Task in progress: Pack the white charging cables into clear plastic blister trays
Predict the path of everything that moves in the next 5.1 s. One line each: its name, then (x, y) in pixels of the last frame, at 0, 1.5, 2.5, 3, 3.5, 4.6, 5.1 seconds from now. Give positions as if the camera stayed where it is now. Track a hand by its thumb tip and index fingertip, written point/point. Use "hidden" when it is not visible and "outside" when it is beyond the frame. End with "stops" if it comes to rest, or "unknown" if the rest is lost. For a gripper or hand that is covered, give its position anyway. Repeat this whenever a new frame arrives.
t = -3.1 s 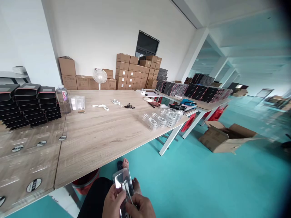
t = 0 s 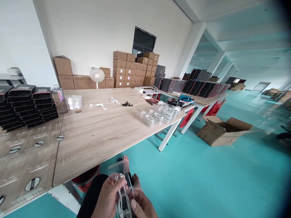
clear plastic blister tray: (122, 191) (124, 189) (126, 189) (132, 174) hidden (148, 116) (145, 113)
coiled white charging cable: (123, 199) (127, 193) (127, 197) (133, 178) hidden (149, 117) (147, 113)
left hand: (125, 175)/(121, 179) (127, 186)/(123, 173) (129, 184)/(127, 174) (128, 162)/(125, 152) (118, 136)/(118, 130) stops
right hand: (131, 203)/(127, 200) (129, 205)/(127, 179) (130, 190)/(125, 178) (126, 186)/(134, 161) unknown

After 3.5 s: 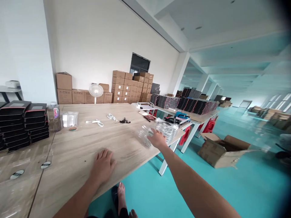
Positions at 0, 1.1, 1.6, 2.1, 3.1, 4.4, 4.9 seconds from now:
coiled white charging cable: (113, 118) (113, 118) (113, 118) (113, 118) (113, 118) (117, 119) (109, 126)
coiled white charging cable: (92, 122) (92, 122) (92, 122) (92, 122) (92, 122) hidden (90, 147)
coiled white charging cable: (100, 124) (100, 124) (100, 124) (100, 124) (101, 124) (100, 144) (100, 144)
left hand: (115, 161)/(115, 153) (115, 160)/(114, 152) (115, 160)/(114, 152) (115, 160)/(114, 153) (105, 125)/(101, 119) (116, 118)/(117, 114) unknown

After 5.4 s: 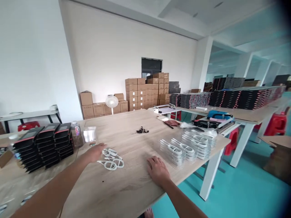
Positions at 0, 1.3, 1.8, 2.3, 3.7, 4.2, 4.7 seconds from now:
right hand: (150, 165)/(147, 161) outside outside outside unknown

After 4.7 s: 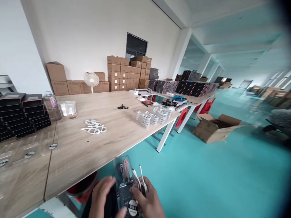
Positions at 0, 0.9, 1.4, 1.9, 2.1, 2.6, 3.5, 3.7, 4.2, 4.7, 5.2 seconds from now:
clear plastic blister tray: (126, 188) (123, 193) (122, 193) (122, 193) (119, 192) (121, 197) (119, 197) (120, 194) (118, 194) (118, 194) (116, 196)
coiled white charging cable: (142, 185) (127, 205) (127, 205) (126, 196) (125, 194) (126, 206) (126, 200) (128, 195) (125, 199) (124, 204) (120, 206)
right hand: (131, 185)/(135, 186) (124, 195)/(129, 209) (123, 194)/(128, 208) (130, 201)/(127, 205) (127, 199)/(125, 203) (128, 193)/(128, 203) (137, 209)/(131, 204) (137, 202)/(132, 198) (134, 199)/(135, 200) (131, 208)/(132, 189) (126, 213)/(129, 210)

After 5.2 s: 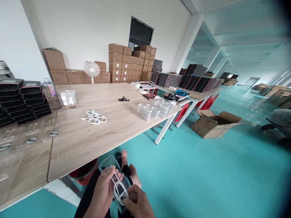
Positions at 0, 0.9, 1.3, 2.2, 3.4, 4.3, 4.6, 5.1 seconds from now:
clear plastic blister tray: (115, 182) (116, 180) (117, 181) (121, 186) (119, 186) (128, 211) (129, 213) (128, 193)
coiled white charging cable: (120, 190) (122, 190) (122, 187) (125, 202) (118, 197) outside outside (127, 195)
left hand: (116, 167)/(114, 169) (119, 165)/(118, 169) (120, 166)/(118, 169) (123, 172)/(123, 179) (123, 175)/(122, 172) outside/(132, 214) outside/(136, 215) (131, 198)/(131, 182)
right hand: (125, 197)/(128, 194) (128, 184)/(124, 179) (128, 180)/(124, 178) (121, 195)/(117, 182) (127, 193)/(128, 175) outside outside (132, 194)/(137, 207)

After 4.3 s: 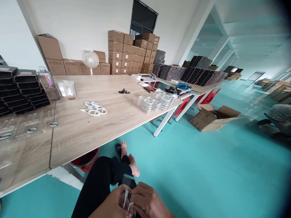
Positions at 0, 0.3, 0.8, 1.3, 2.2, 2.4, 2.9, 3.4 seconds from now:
clear plastic blister tray: (127, 194) (129, 196) (128, 179) (126, 181) (121, 175) (120, 173) (120, 170) (135, 130)
coiled white charging cable: (126, 200) (128, 203) (127, 180) (125, 193) (121, 183) (121, 179) (122, 175) (136, 132)
left hand: (133, 216)/(132, 196) outside/(135, 197) (130, 183)/(130, 169) (132, 183)/(132, 168) (123, 167)/(123, 159) (121, 163)/(120, 156) (121, 160)/(119, 154) (112, 121)/(107, 113)
right hand: (129, 202)/(132, 210) (131, 208)/(136, 217) (131, 179)/(136, 190) (131, 170)/(129, 170) (134, 172)/(130, 166) (127, 190)/(127, 170) (128, 182)/(130, 168) (136, 139)/(142, 129)

